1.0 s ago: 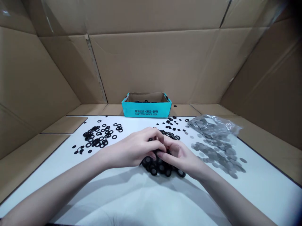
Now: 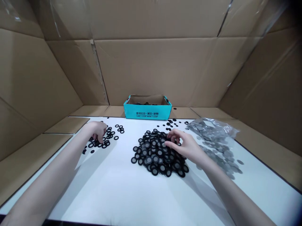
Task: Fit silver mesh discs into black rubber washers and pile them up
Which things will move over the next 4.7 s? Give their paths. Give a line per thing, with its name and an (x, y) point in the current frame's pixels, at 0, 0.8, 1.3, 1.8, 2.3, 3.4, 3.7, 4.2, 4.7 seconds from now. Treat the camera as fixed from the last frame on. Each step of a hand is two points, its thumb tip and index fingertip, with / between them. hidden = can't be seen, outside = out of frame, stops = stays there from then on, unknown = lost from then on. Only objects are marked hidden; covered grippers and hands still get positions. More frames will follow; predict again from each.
black rubber washer: hidden (107, 132) (112, 132) (148, 134) (155, 140) (158, 142) (159, 143) stops
silver mesh disc: hidden (206, 151) (208, 147) (175, 145) (157, 141) (159, 142) stops
left hand: (102, 144)/(102, 137) (106, 137)/(108, 134) (112, 132)/(111, 131) (150, 138)/(146, 136) (158, 145)/(155, 142) (159, 145)/(157, 143) (160, 144)/(158, 145) (160, 145)/(159, 144) (160, 145)/(159, 148)
right hand: (165, 141)/(169, 141) (204, 150)/(203, 149) (207, 147)/(206, 146) (175, 145)/(175, 140) (162, 141)/(157, 138) (161, 143)/(162, 137) (161, 144)/(164, 139) (161, 145)/(162, 148) (160, 147)/(160, 149)

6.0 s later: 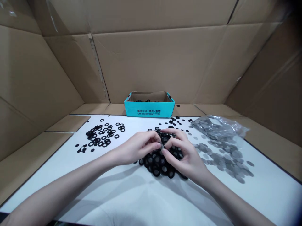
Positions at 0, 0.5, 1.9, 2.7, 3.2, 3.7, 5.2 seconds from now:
right hand: (164, 148)/(167, 153) (165, 148)/(168, 153) (167, 143)/(171, 150) stops

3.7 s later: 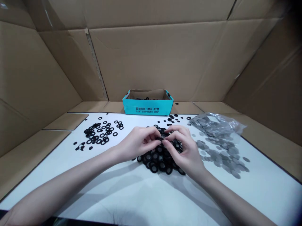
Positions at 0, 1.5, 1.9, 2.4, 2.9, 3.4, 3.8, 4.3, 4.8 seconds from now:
black rubber washer: (161, 139) (160, 143) (162, 142) (161, 143) (160, 146) (160, 145) (165, 138) hidden hidden
silver mesh disc: (161, 139) (160, 143) (162, 142) (161, 143) (160, 146) (160, 145) (165, 138) hidden hidden
left hand: (160, 143)/(160, 143) (158, 145)/(158, 145) (164, 148)/(165, 141) (160, 143)/(166, 142) (158, 143)/(167, 145) (156, 145)/(165, 141) (111, 129)/(111, 128) (111, 132)/(111, 132) (110, 126)/(110, 128)
right hand: (166, 140)/(168, 146) (165, 141)/(166, 147) (164, 141)/(163, 143) (162, 143)/(161, 147) (160, 145)/(164, 150) (160, 145)/(163, 149) (165, 139)/(166, 137) (192, 135)/(190, 140) (207, 149)/(207, 147)

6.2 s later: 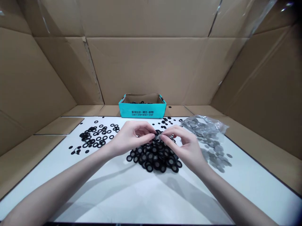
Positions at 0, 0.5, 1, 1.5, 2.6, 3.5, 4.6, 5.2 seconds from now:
black rubber washer: (156, 134) (156, 132) (156, 137) (157, 139) (156, 143) stops
silver mesh disc: (159, 136) (157, 132) (157, 137) (157, 139) (156, 143) stops
left hand: (155, 136)/(155, 138) (155, 133)/(156, 135) (156, 136)/(154, 140) (156, 140)/(154, 143) (153, 143)/(153, 146) stops
right hand: (162, 136)/(162, 140) (157, 133)/(158, 139) (159, 139)/(159, 142) (161, 141)/(164, 146) (160, 142)/(160, 144) (160, 143)/(161, 147) (160, 142)/(160, 145) (161, 142)/(163, 146)

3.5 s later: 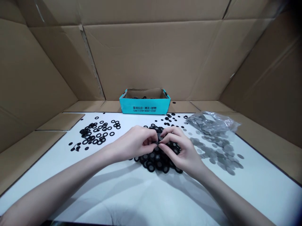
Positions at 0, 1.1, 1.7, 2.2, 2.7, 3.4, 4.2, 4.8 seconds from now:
black rubber washer: (158, 144) (159, 143) (159, 142) (160, 141) (160, 143) (165, 142) (162, 146) (162, 146)
silver mesh disc: (158, 144) (159, 143) (159, 142) (160, 141) (160, 143) (165, 142) (162, 146) (162, 146)
left hand: (155, 145)/(155, 148) (156, 144)/(157, 147) (155, 145)/(157, 147) (157, 145)/(157, 147) (156, 145)/(156, 148) (166, 148)/(166, 140) (161, 144)/(168, 146) (166, 143)/(166, 142)
right hand: (163, 142)/(164, 147) (163, 141)/(163, 145) (164, 141)/(166, 146) (165, 141)/(167, 146) (166, 142)/(168, 146) (171, 135)/(167, 144) (163, 146)/(162, 150) (161, 144)/(160, 148)

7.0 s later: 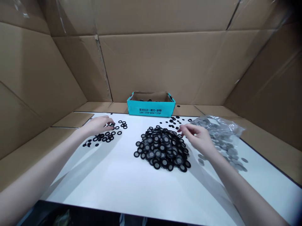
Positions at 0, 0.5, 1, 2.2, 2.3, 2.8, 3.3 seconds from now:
black rubber washer: hidden hidden hidden (131, 124) (137, 123) (165, 128) (163, 126)
silver mesh disc: hidden hidden (198, 142) (200, 129) (193, 128) (167, 129) (165, 127)
left hand: (114, 127)/(113, 126) (106, 133)/(103, 131) unknown
right hand: (181, 126)/(180, 134) (205, 141)/(202, 140) (200, 144)/(198, 140) (200, 131)/(198, 132) (197, 128)/(194, 128) (170, 125)/(170, 126) (167, 127)/(166, 129)

